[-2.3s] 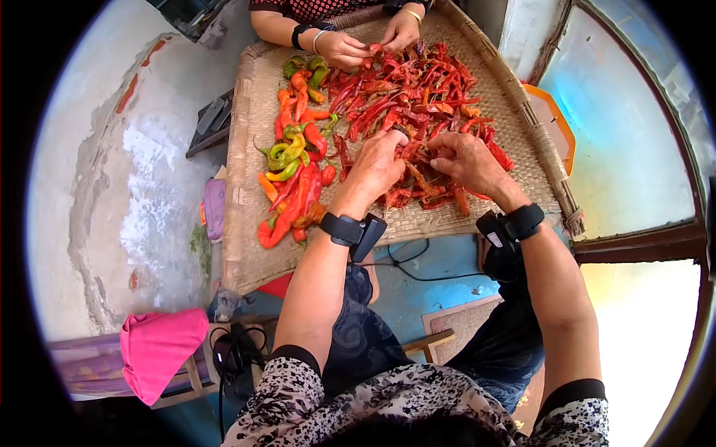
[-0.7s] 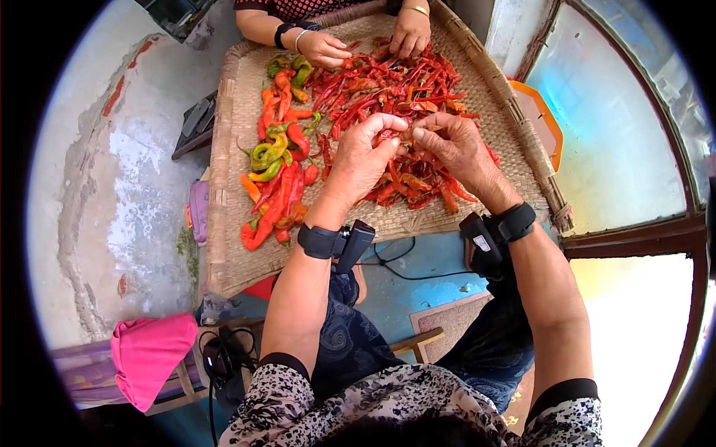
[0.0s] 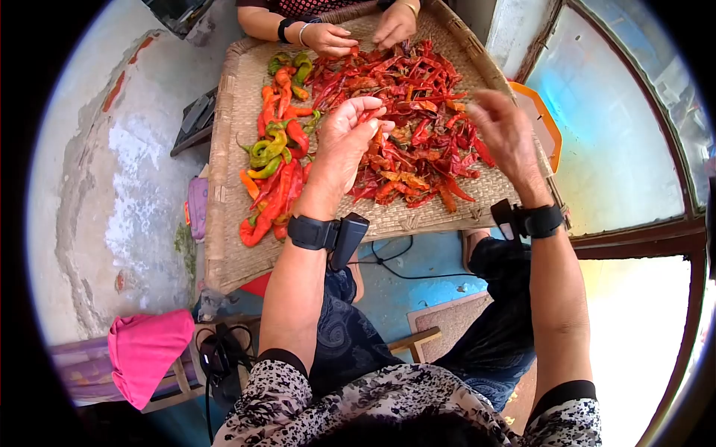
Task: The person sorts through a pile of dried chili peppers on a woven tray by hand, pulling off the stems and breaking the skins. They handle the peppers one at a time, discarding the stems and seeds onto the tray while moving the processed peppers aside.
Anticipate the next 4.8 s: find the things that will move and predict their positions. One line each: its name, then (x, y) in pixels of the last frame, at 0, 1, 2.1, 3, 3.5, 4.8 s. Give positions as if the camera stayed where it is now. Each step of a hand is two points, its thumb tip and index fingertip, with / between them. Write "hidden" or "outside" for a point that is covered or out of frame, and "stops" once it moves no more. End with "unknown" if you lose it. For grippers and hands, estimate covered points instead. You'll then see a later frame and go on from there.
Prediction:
wrinkled dried red chili: (374, 115) (400, 121) hidden hidden hidden hidden
dried orange chili: hidden hidden (409, 143) (417, 146) (555, 88) hidden
left hand: (378, 116)/(381, 100) (390, 123)/(394, 118) (402, 141)/(401, 134) (405, 151)/(404, 136) (394, 190)/(394, 180) (394, 149)/(392, 143)
right hand: (467, 105)/(474, 94) (468, 113)/(473, 89) (420, 152)/(417, 136) (419, 151)/(418, 134) (564, 96)/(567, 95) (435, 174)/(432, 169)

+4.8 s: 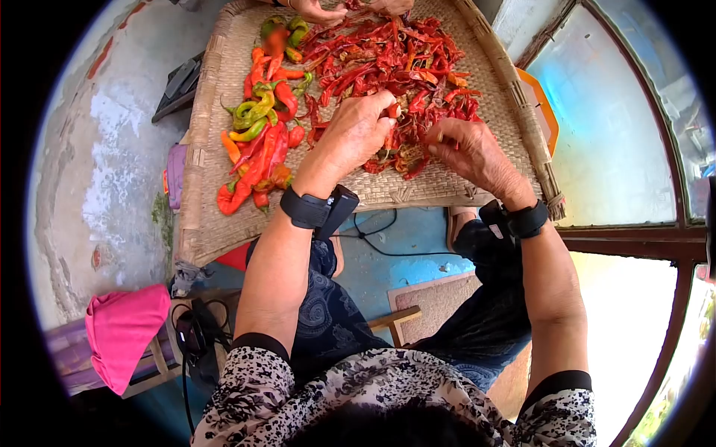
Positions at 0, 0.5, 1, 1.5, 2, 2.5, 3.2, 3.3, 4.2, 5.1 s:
short dried red chili: (393, 111) (402, 104) (426, 120) hidden hidden hidden hidden hidden hidden hidden
left hand: (392, 116)/(390, 109) (406, 110)/(398, 105) (428, 126)/(422, 120) (408, 151)/(401, 152) (394, 146)/(389, 135) (383, 149)/(379, 145) (384, 121)/(379, 117) (381, 123)/(377, 118) (413, 130)/(409, 128) (370, 109)/(368, 107)
right hand: (434, 145)/(431, 140) (553, 92)/(563, 86) (448, 118)/(449, 112) (512, 96)/(517, 84) (506, 87)/(508, 83) (431, 143)/(425, 134) (451, 96)/(451, 101) (483, 83)/(478, 88) (414, 134)/(415, 116) (430, 118)/(429, 103)

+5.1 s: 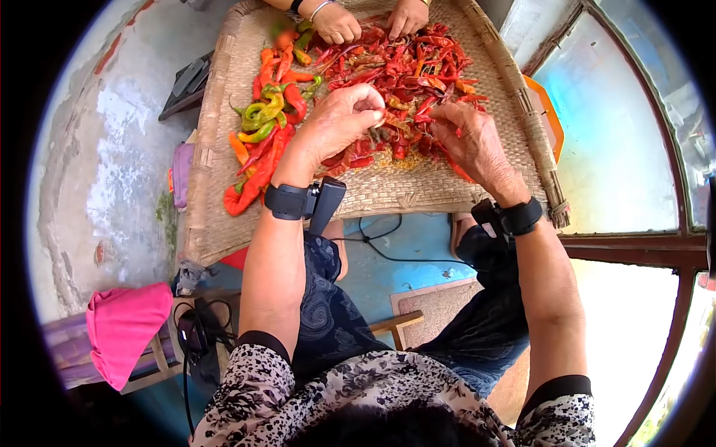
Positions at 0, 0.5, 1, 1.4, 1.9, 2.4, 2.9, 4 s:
small dried red chili: (445, 123) (402, 105) (441, 108) hidden hidden hidden hidden hidden
left hand: (379, 114)/(377, 112) (395, 107)/(396, 103) (410, 110)/(412, 104) (377, 129)/(382, 122) (404, 105)/(406, 106) (380, 135)/(388, 116) (374, 113)/(366, 99) (370, 125)/(364, 110)
right hand: (438, 124)/(437, 109) (409, 110)/(410, 111) (421, 116)/(421, 112) (553, 86)/(539, 86) (403, 118)/(405, 114) (578, 90)/(570, 90) (494, 83)/(489, 78) (441, 112)/(448, 121)

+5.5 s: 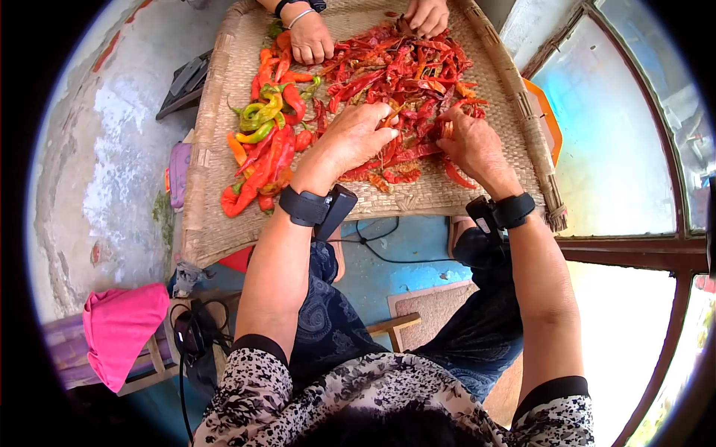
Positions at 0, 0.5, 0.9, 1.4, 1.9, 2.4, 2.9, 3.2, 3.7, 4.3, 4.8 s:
dried yellow-brown chili: (392, 115) (383, 108) (421, 114) (431, 124) hidden hidden hidden hidden hidden hidden hidden
tapered dried red chili: (488, 132) (488, 132) (488, 132) (488, 132) (488, 132) (488, 132) (488, 132) (488, 132) (488, 132) (488, 132) (467, 95)
left hand: (394, 129)/(388, 117) (388, 119)/(373, 112) (416, 129)/(404, 139) (430, 136)/(414, 149) (416, 142)/(408, 136) (395, 148)/(385, 142) (342, 122)/(332, 122) (371, 125)/(360, 123) (401, 122)/(392, 97) (376, 111)/(373, 103) (362, 113)/(358, 108)
right hand: (445, 134)/(448, 118) (447, 129)/(451, 110) (429, 125)/(422, 122) (454, 118)/(456, 104) (553, 87)/(565, 81) (422, 93)/(417, 73) (421, 121)/(409, 82) (436, 107)/(439, 96) (406, 112)/(404, 100) (544, 89)/(553, 74) (485, 104)/(484, 102)

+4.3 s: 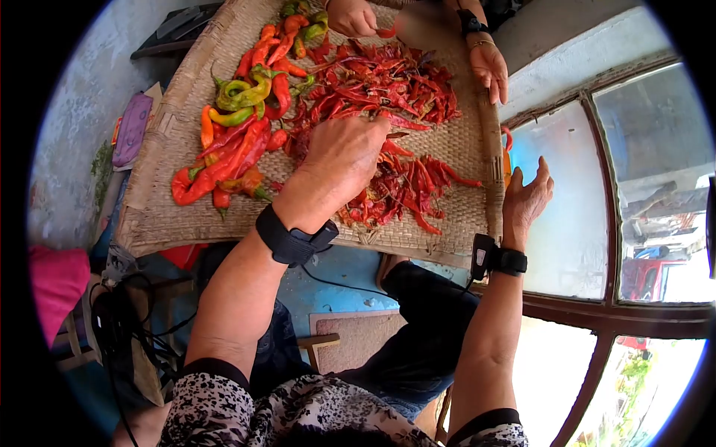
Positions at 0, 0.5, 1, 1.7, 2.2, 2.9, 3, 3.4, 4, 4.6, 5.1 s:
tapered dried red chili: (462, 179) (454, 149) hidden hidden hidden hidden hidden hidden hidden hidden hidden
short dried red chili: hidden hidden hidden hidden hidden hidden hidden (409, 182) (519, 172) hidden hidden
left hand: (374, 141)/(374, 132) (361, 139)/(359, 132) (355, 149)/(353, 142) (385, 163)/(383, 158) (407, 173)/(409, 162) (336, 143)/(336, 136) (341, 152)/(340, 146) (371, 176)/(361, 166) (351, 146)/(350, 144) (359, 139)/(352, 138) (387, 136)/(380, 134)
right hand: (524, 165)/(537, 155) (467, 162)/(466, 160) (502, 163)/(516, 154) (535, 180)/(534, 179) (427, 182)/(424, 170) (540, 185)/(528, 175) (532, 186)/(520, 175) (416, 180)/(406, 187) (534, 173)/(523, 168) (443, 172)/(433, 169) (424, 168)/(416, 177)

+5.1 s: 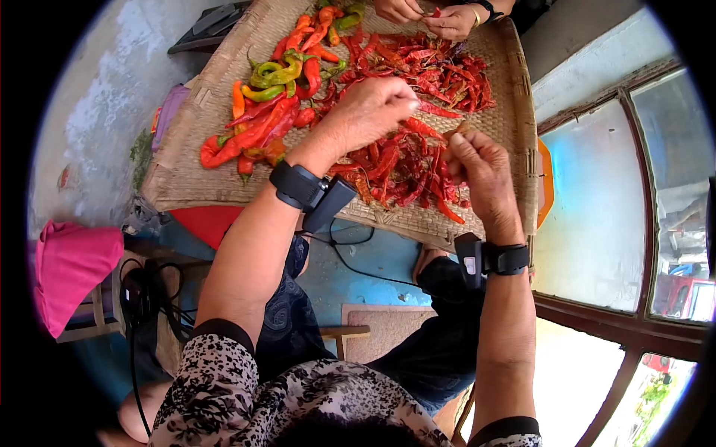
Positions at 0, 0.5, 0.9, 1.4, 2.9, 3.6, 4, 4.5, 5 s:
dried orange chili: hidden hidden hidden (407, 124) (551, 147) hidden hidden hidden hidden
slender dried red chili: hidden hidden hidden hidden hidden (485, 152) (498, 143) hidden hidden
left hand: (414, 103)/(409, 103) (377, 115)/(374, 110) (436, 149)/(446, 137) (398, 107)/(406, 95) (405, 83)/(413, 64) (447, 159)/(454, 156) (385, 98)/(392, 89) (367, 100)/(366, 91) (428, 154)/(426, 143)
right hand: (455, 133)/(447, 144) (522, 128)/(507, 122) (448, 140)/(438, 146) (439, 159)/(438, 154) (554, 142)/(539, 139) (473, 139)/(457, 147) (483, 145)/(472, 147) (560, 150)/(545, 145) (448, 145)/(443, 156)

